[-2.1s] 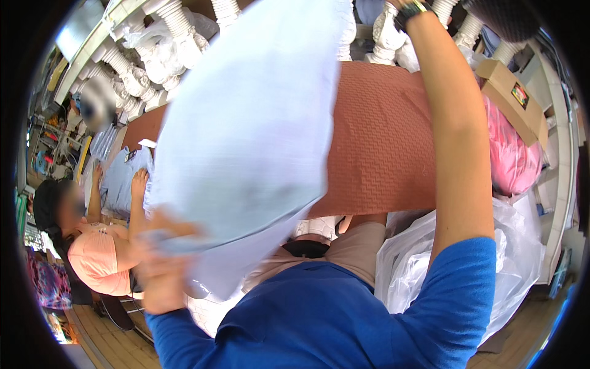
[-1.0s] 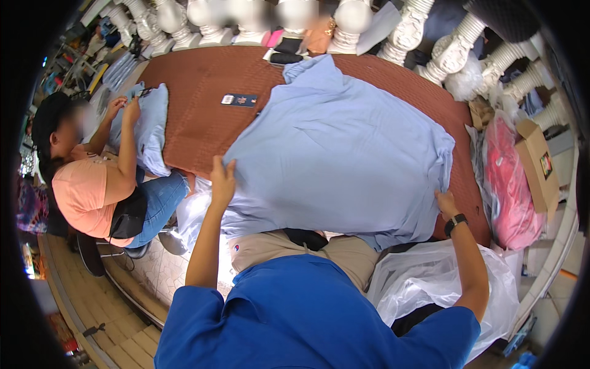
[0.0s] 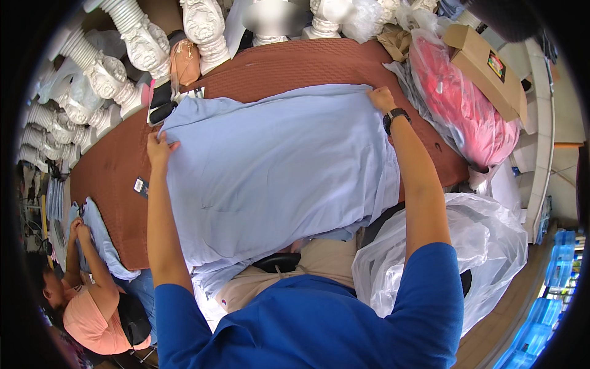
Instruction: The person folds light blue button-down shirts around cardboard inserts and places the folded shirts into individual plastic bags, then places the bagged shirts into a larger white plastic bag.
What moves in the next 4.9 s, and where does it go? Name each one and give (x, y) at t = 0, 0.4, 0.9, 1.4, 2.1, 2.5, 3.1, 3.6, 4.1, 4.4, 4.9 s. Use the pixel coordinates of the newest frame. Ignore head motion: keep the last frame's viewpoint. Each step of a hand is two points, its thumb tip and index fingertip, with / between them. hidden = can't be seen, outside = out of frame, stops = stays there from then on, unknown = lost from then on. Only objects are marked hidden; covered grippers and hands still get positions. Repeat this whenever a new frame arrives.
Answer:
light blue shirt: (277, 171) (271, 167) (279, 160) (288, 162) (303, 155) (295, 164) (269, 176) (257, 179) (264, 164) stops
left hand: (168, 130)/(166, 130) (149, 127)/(151, 130) (180, 102)/(170, 94) (321, 71)/(320, 65) (333, 66)/(332, 60) (352, 128)/(359, 114) (164, 252)/(157, 251) (189, 261)/(183, 260) (165, 138)/(160, 139) (167, 126)/(160, 127) (179, 105)/(171, 104)
right hand: (366, 93)/(371, 95) (363, 75)/(365, 77) (357, 72)/(368, 73) (366, 184)/(378, 186) (384, 204)/(388, 200) (392, 208)/(395, 202) (401, 186)/(406, 190) (402, 184)/(405, 181) (361, 97)/(377, 88) (359, 89)/(366, 87) (286, 105)/(284, 87)

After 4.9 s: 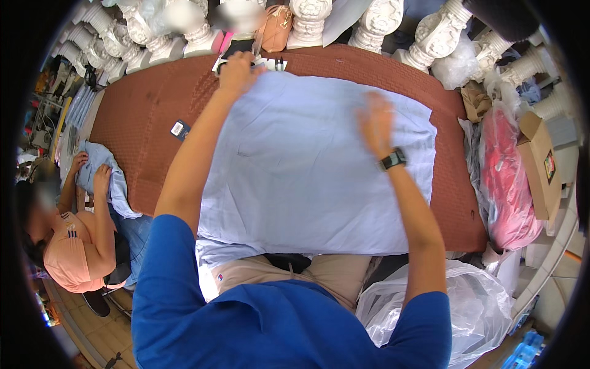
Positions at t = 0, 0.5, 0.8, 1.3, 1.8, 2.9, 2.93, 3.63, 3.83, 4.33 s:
light blue shirt: (318, 166) (308, 180) (312, 181) (318, 169) (316, 167) (311, 163) (309, 162) (317, 150) stops
left hand: (258, 67)/(250, 62) (264, 108)/(259, 103) (278, 36)/(277, 22) (253, 90)/(240, 85) (238, 84)/(231, 81) (189, 218)/(197, 215) (191, 217)/(199, 214) (293, 199)/(292, 173) stops
right hand: (365, 118)/(370, 101) (290, 149)/(301, 140) (290, 145)/(298, 130) (419, 112)/(420, 95) (420, 95)/(424, 92) (411, 207)/(418, 191) (409, 211)/(415, 194) (447, 319)/(448, 305) (489, 331)/(493, 323) (469, 292)/(470, 283)

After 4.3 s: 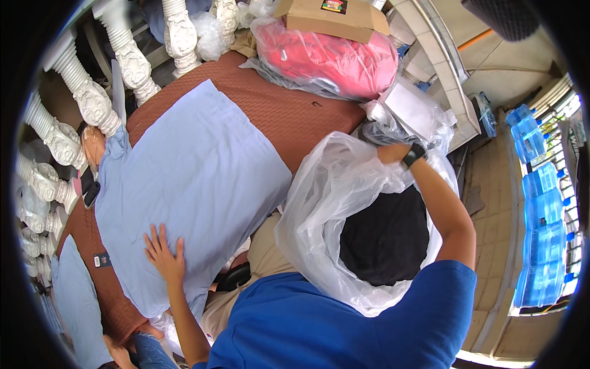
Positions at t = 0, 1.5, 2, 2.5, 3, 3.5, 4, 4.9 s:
white and tan cardboard insert: hidden (156, 226) (180, 242) (187, 239) (187, 238) (187, 239) (186, 238) hidden
clear plastic sleeve bag: hidden (157, 230) (183, 244) (190, 243) stops
left hand: (180, 239)/(162, 225) (105, 279)/(104, 261) (132, 256)/(126, 250) (135, 251)/(134, 252) (128, 271)/(127, 280) (139, 283)/(151, 294) (166, 272)/(164, 286) (170, 282)/(172, 299)
right hand: (385, 147)/(381, 142) (209, 190)/(182, 200) (163, 235)/(151, 233) (150, 247)/(142, 245) (151, 255)/(143, 245) stops

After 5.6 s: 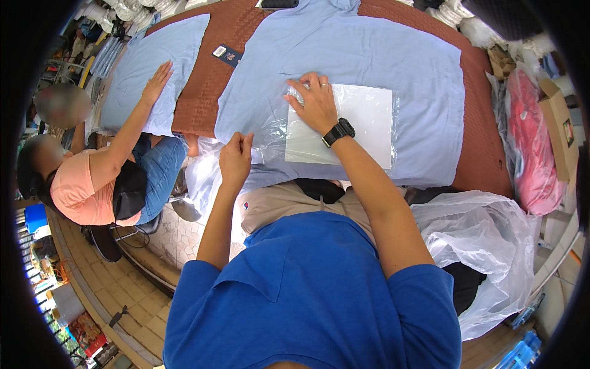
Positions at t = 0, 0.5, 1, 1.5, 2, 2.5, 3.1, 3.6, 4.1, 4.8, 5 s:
white and tan cardboard insert: (339, 125) (340, 125) (338, 126) (385, 114) (430, 245) (371, 120) (362, 76) (331, 25) (298, 83) (276, 86) (277, 85)
clear plastic sleeve bag: (327, 126) (323, 126) (323, 127) (376, 117) (435, 276) (442, 279) (442, 289) hidden hidden hidden hidden
left hand: (252, 134)/(246, 146) (229, 118)/(225, 115) (277, 122)/(279, 116) (321, 106)/(319, 112) (433, 210)/(431, 198) (325, 70)/(327, 68) (300, 38)/(304, 35) outside (231, 87)/(232, 82) (225, 96)/(229, 89) (232, 97)/(232, 90)
right hand: (289, 97)/(292, 83) (296, 91)/(296, 79) (392, 108)/(398, 97) (463, 95)/(465, 101) (480, 291)/(478, 291) (492, 272)/(496, 273) (517, 231)/(530, 207) (408, 14)/(404, 8) (340, 67)/(346, 65) (318, 118)/(309, 112) (321, 120)/(311, 113)

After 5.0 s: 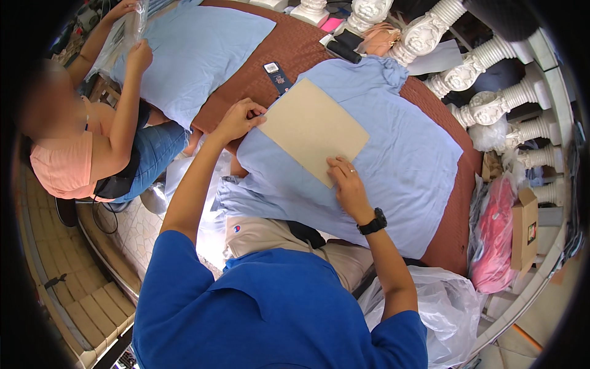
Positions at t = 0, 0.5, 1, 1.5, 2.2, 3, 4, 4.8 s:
left hand: (263, 119)/(265, 112) (259, 116)/(264, 111) (258, 117)/(265, 111) (257, 122)/(265, 112) (248, 122)/(263, 113) (252, 117)/(262, 111) (252, 112)/(251, 115) (252, 125)/(246, 116)
right hand: (338, 178)/(333, 169) (311, 144)/(319, 120) stops

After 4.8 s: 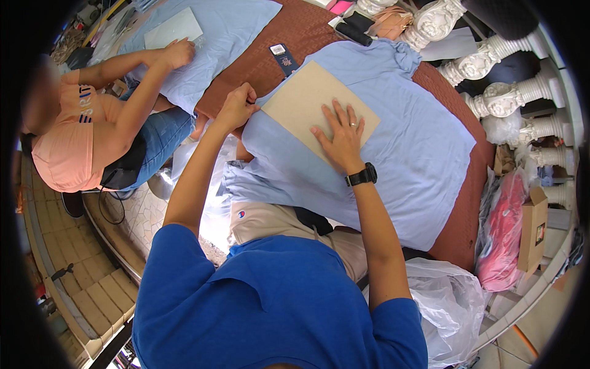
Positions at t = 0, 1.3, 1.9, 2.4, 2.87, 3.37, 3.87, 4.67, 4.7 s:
light blue shirt: (358, 146) (360, 142) (368, 154) (387, 149) (367, 149) (371, 154) (378, 128) (386, 142) (386, 144)
left hand: (258, 108)/(252, 99) (257, 176)/(249, 158) (247, 195)/(253, 182) (286, 173)/(300, 132) (244, 209)/(254, 165) (241, 201)/(267, 152) (317, 64)/(315, 63) (323, 114)/(325, 99) (324, 114)/(325, 99)

